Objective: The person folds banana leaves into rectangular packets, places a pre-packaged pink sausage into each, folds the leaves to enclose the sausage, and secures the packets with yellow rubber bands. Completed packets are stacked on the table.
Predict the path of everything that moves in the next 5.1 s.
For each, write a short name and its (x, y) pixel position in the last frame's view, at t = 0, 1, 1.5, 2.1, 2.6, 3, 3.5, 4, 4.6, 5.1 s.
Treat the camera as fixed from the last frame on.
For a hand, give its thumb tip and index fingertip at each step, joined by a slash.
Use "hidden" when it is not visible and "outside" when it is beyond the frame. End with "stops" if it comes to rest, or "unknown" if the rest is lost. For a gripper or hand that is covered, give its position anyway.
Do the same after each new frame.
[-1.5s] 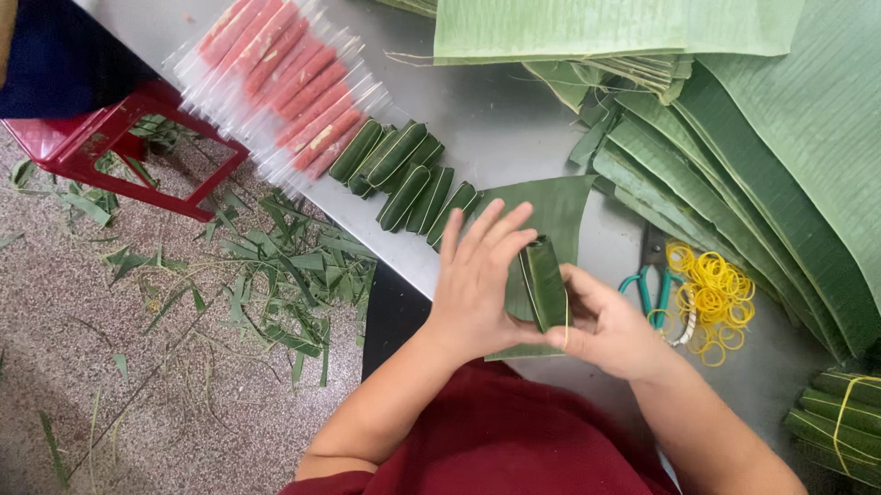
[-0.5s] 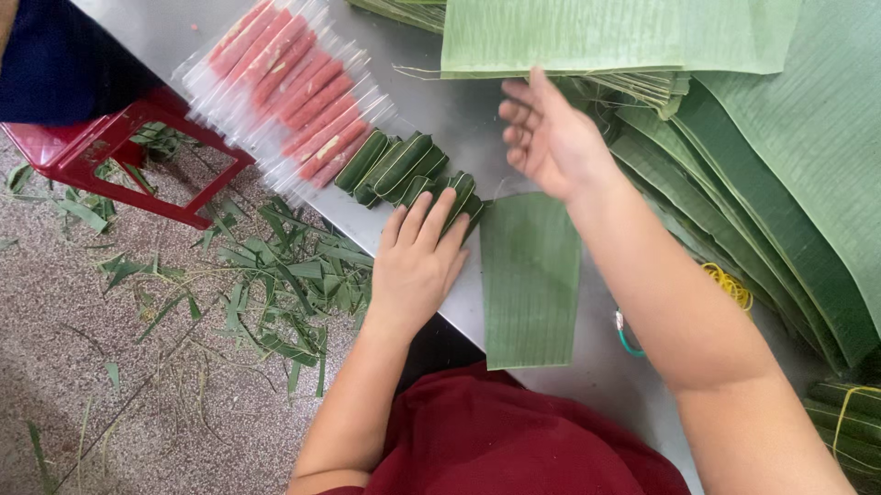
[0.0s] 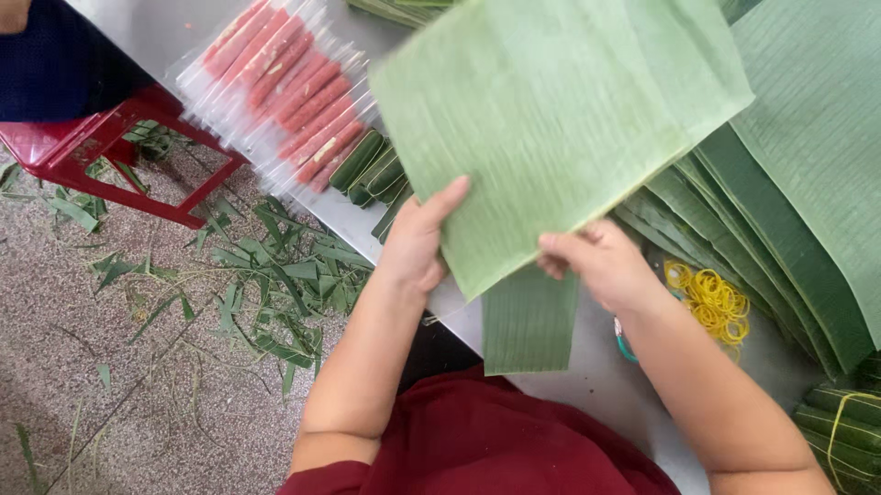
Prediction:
pale green banana leaf sheet: (551, 124) (532, 229) (522, 348) (567, 256) (536, 272) (536, 288) (543, 279) (548, 277) (547, 266) (537, 288)
green banana leaf wrapper: (529, 313) (529, 313) (529, 313) (529, 313) (529, 313) (529, 313) (529, 313) (529, 313) (529, 313) (574, 282)
plastic-wrapped pink sausage: hidden hidden hidden hidden (323, 146) (456, 259) (535, 316) (539, 311) hidden hidden
left hand: (461, 182)/(476, 168) (493, 295)/(510, 276) (535, 300)/(543, 296) (425, 240)/(424, 218) (340, 150)/(326, 146) (477, 288)/(480, 249) (502, 311)/(488, 318) (525, 348)/(524, 308) (536, 301)/(539, 283) (513, 377)/(525, 364)
right hand: (554, 229)/(545, 230) (539, 216)/(525, 177) (546, 375)/(544, 312) (587, 303)/(581, 282) (524, 336)/(501, 310) (528, 338)/(525, 280) (567, 328)/(571, 339) (560, 351)/(558, 317) (562, 307)/(563, 280) (554, 326)/(550, 301)

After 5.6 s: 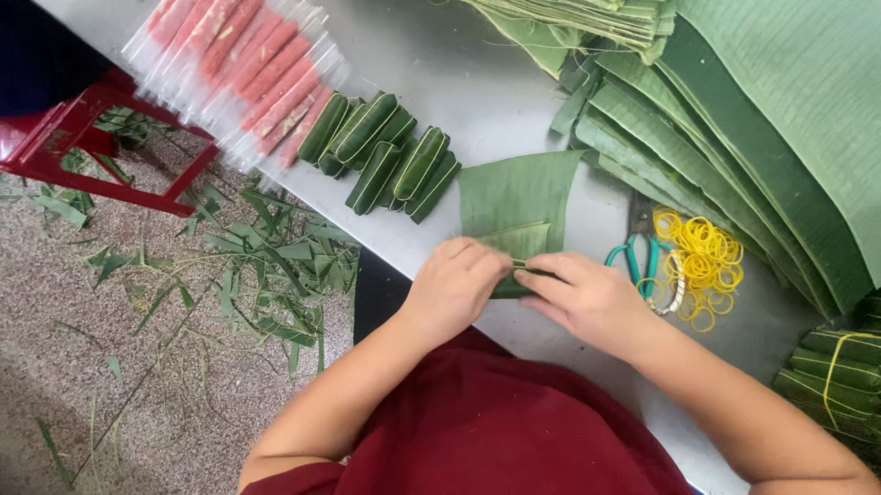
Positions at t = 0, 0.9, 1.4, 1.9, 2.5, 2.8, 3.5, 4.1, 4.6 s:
green banana leaf wrapper: (516, 220) (512, 209) (508, 190) (526, 168) (503, 252) (527, 266) (517, 311) (522, 276) (566, 318)
left hand: (503, 274)/(501, 259) (504, 259)/(500, 239) (496, 229)/(505, 201) (512, 185)/(527, 140) (507, 269)/(513, 231) (518, 312)/(508, 209) (510, 319)/(532, 257) (521, 337)/(514, 237) (540, 345)/(559, 276)
right hand: (528, 300)/(522, 273) (524, 257)/(521, 232) (535, 231)/(522, 199) (531, 192)/(532, 144) (521, 300)/(519, 228) (532, 318)/(524, 244) (512, 324)/(502, 295) (535, 291)/(528, 246) (566, 301)/(557, 288)

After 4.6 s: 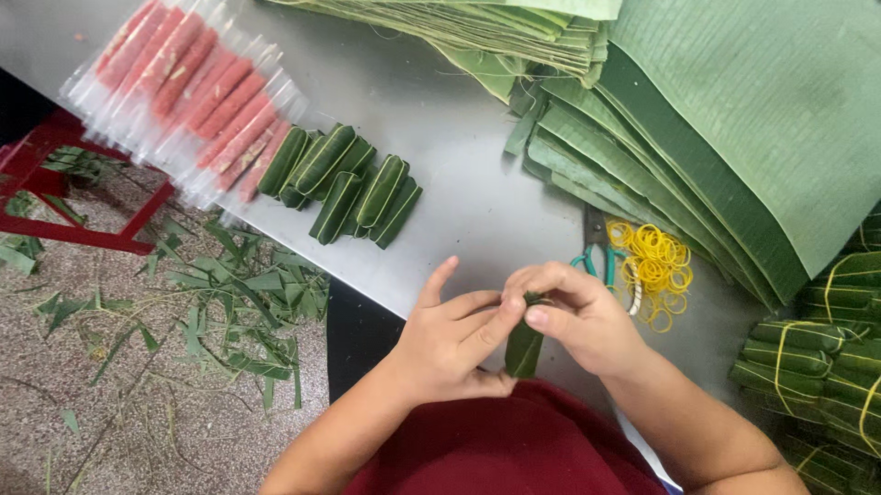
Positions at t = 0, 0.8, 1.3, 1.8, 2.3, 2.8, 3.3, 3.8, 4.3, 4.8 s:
green banana leaf wrapper: (524, 340) (515, 328) (498, 355) (449, 306) (486, 348) (488, 313) (434, 299) (334, 171) (347, 147) (347, 147)
yellow rubber band: hidden (620, 287) (528, 285) (460, 296) (522, 284) (524, 317) (454, 290) (341, 170) (334, 169) hidden
large green banana leaf: (757, 103) (757, 103) (757, 103) (757, 103) (757, 103) (757, 103) (757, 103) (725, 51) (638, 137) (557, 148)
large green banana leaf: hidden hidden hidden hidden hidden hidden hidden hidden (787, 81) (765, 55)
left hand: (512, 360)/(520, 294) (518, 380)/(498, 267) (511, 389)/(498, 283) (473, 335)/(493, 250) (528, 336)/(483, 316) (521, 347)/(488, 243) (455, 339)/(441, 231) (328, 220)/(329, 167) (430, 167)/(473, 153) (397, 211)/(401, 191)
right hand: (532, 315)/(522, 303) (591, 282)/(600, 281) (540, 283)/(538, 298) (478, 348)/(490, 331) (527, 299)/(507, 251) (514, 329)/(494, 275) (558, 228)/(549, 224) (734, 90)/(734, 87) (551, 258)/(554, 251) (702, 152)/(739, 117)

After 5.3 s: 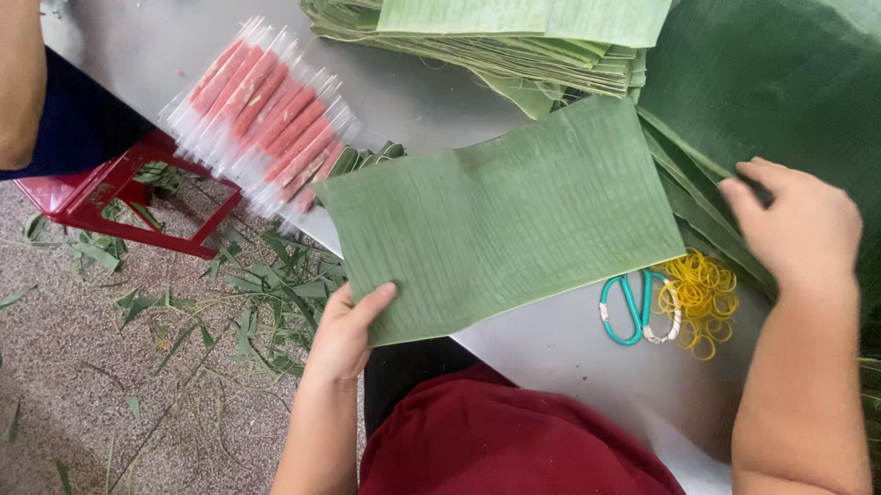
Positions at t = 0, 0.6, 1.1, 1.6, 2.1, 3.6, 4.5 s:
large green banana leaf: (498, 220) (517, 232) (535, 223) (539, 226) (507, 250) (560, 249) (530, 255)
large green banana leaf: (778, 110) (783, 99) (782, 93) (776, 103) (709, 179) (568, 233) (533, 239)
left hand: (386, 287)/(396, 275) (400, 307)/(409, 289) (414, 306)/(414, 290) (414, 297)/(417, 272) (419, 282)/(440, 276) (413, 316)/(406, 281) (411, 300)/(424, 274)
right hand: (728, 184)/(752, 171) (705, 176)/(746, 140) (711, 130)/(752, 89) (715, 93)/(730, 75) outside (575, 310)/(554, 308) (520, 313)/(517, 278)

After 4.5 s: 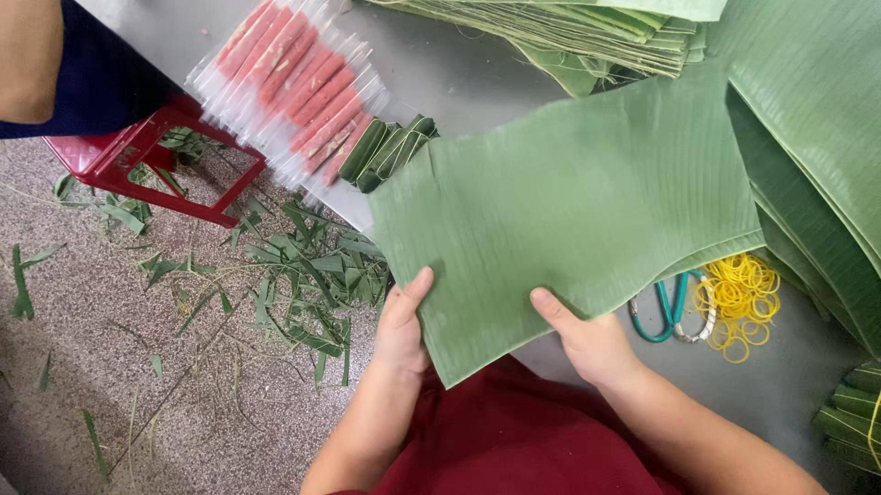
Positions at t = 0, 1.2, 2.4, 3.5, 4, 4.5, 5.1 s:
large green banana leaf: (564, 227) (525, 236) (527, 244) (256, 191) (445, 202) (476, 228) (556, 268)
large green banana leaf: (564, 213) (525, 229) (526, 237) (256, 191) (445, 202) (476, 228) (556, 268)
left hand: (431, 271)/(445, 247) (458, 262)/(460, 240) (487, 265)/(478, 236) (254, 205)/(285, 166) (425, 232)/(422, 197) (453, 239)/(430, 191) (428, 229)/(430, 210)
right hand: (541, 291)/(540, 257) (562, 279)/(548, 256) (517, 331)/(514, 298) (818, 316)/(798, 312) (582, 281)/(566, 288) outside (567, 297)/(548, 301)

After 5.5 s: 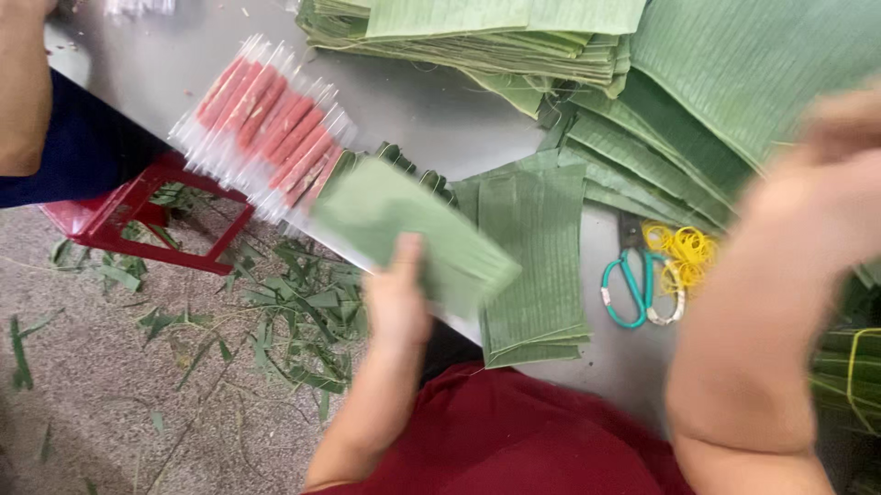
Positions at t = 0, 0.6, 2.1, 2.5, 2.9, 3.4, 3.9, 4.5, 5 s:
narrow banana leaf strips: (416, 237) (474, 246) (428, 226) (377, 146) (249, 235) (445, 211) (512, 325) (538, 231) (523, 250)
pale green banana leaf piece: (461, 16) (461, 16) (483, 56) (482, 177) (712, 93) (486, 38) stops
left hand: (405, 235)/(397, 214) (474, 253)/(482, 235) (418, 222)/(457, 211) (458, 226)/(474, 210) (299, 217)/(294, 207) (456, 276)/(458, 256) (521, 284)/(509, 217) (310, 177)/(308, 169) (308, 169)/(287, 149)

